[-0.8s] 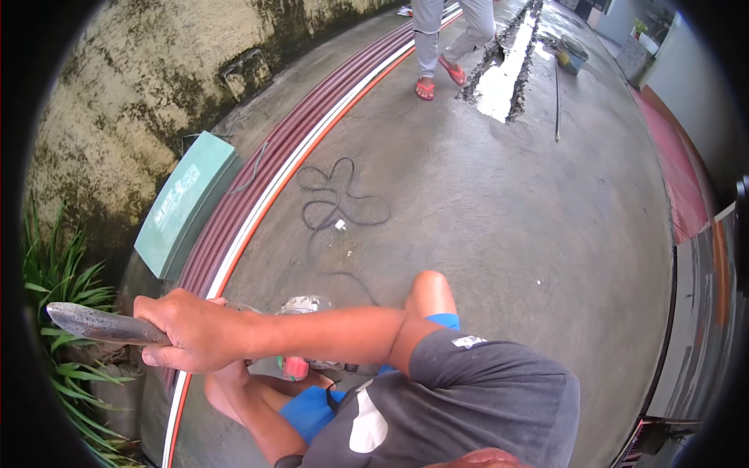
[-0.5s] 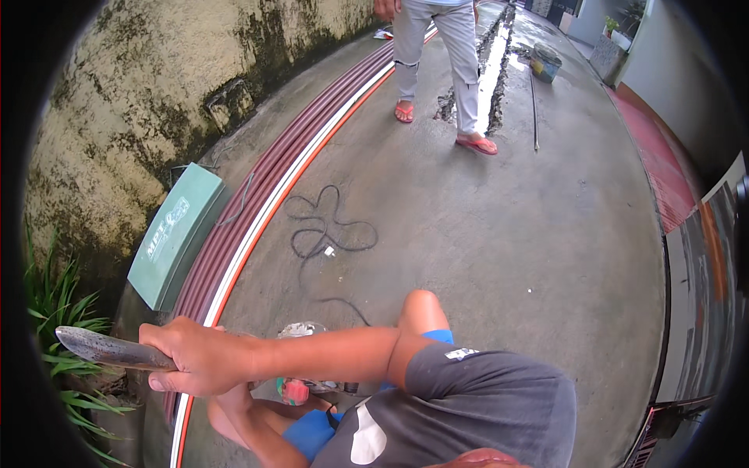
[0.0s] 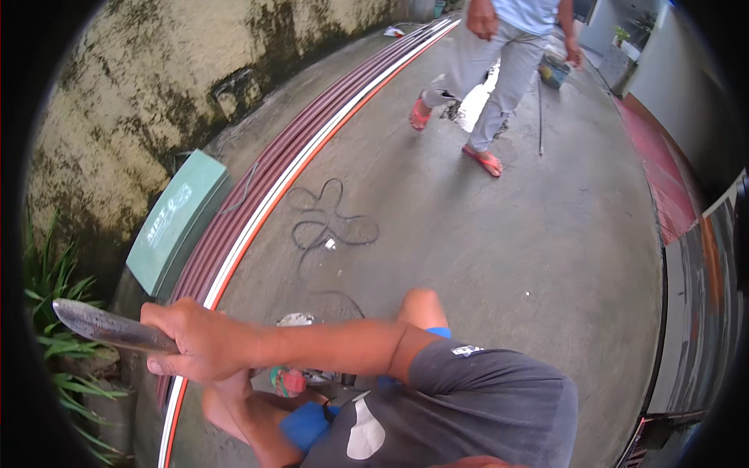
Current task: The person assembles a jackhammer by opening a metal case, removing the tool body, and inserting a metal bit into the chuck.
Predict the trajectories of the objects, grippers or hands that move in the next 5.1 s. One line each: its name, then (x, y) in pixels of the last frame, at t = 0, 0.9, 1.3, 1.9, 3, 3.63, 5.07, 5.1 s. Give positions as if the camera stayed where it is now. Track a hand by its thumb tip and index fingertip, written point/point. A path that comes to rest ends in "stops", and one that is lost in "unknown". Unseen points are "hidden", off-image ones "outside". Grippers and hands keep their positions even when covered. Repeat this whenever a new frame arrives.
left hand: (241, 345)/(221, 331) (255, 348)/(230, 328) (242, 339)/(222, 326) (252, 339)/(230, 324) (252, 345)/(228, 329) (260, 350)/(234, 330) (245, 341)/(225, 326) (242, 340)/(222, 326)

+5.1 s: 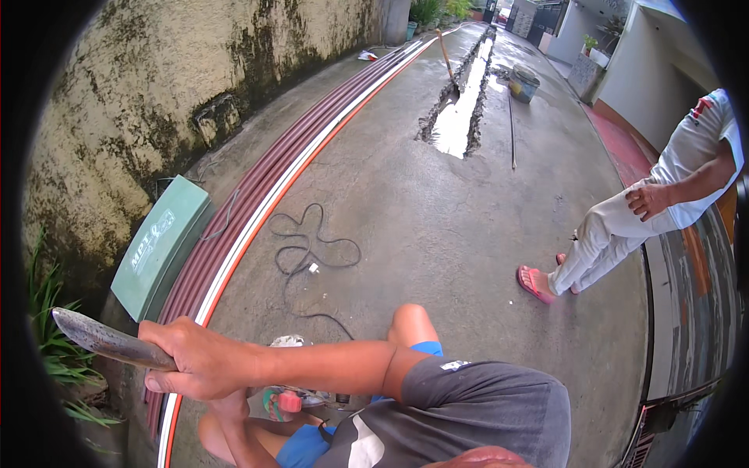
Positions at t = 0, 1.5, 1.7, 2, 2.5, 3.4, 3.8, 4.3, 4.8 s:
silver jackhammer with metal bit: (288, 397) (288, 402) (287, 395) (259, 396) (264, 383) (241, 378) (217, 375) (248, 371) (273, 363)
left hand: (234, 364)/(213, 351) (203, 382)/(205, 371) (255, 369)/(231, 352) (242, 347)/(210, 328) (218, 344)/(195, 329) (149, 345)/(147, 336) (141, 333)/(144, 329) (192, 309)/(198, 309) (230, 310)/(233, 318)
right hand: (158, 384)/(163, 359) (159, 405)/(157, 376) (167, 375)/(164, 347) (154, 371)/(157, 349) (294, 291)/(293, 295) (302, 364)/(294, 374) (267, 363)/(262, 369) (286, 365)/(281, 371) (282, 361)/(288, 363)

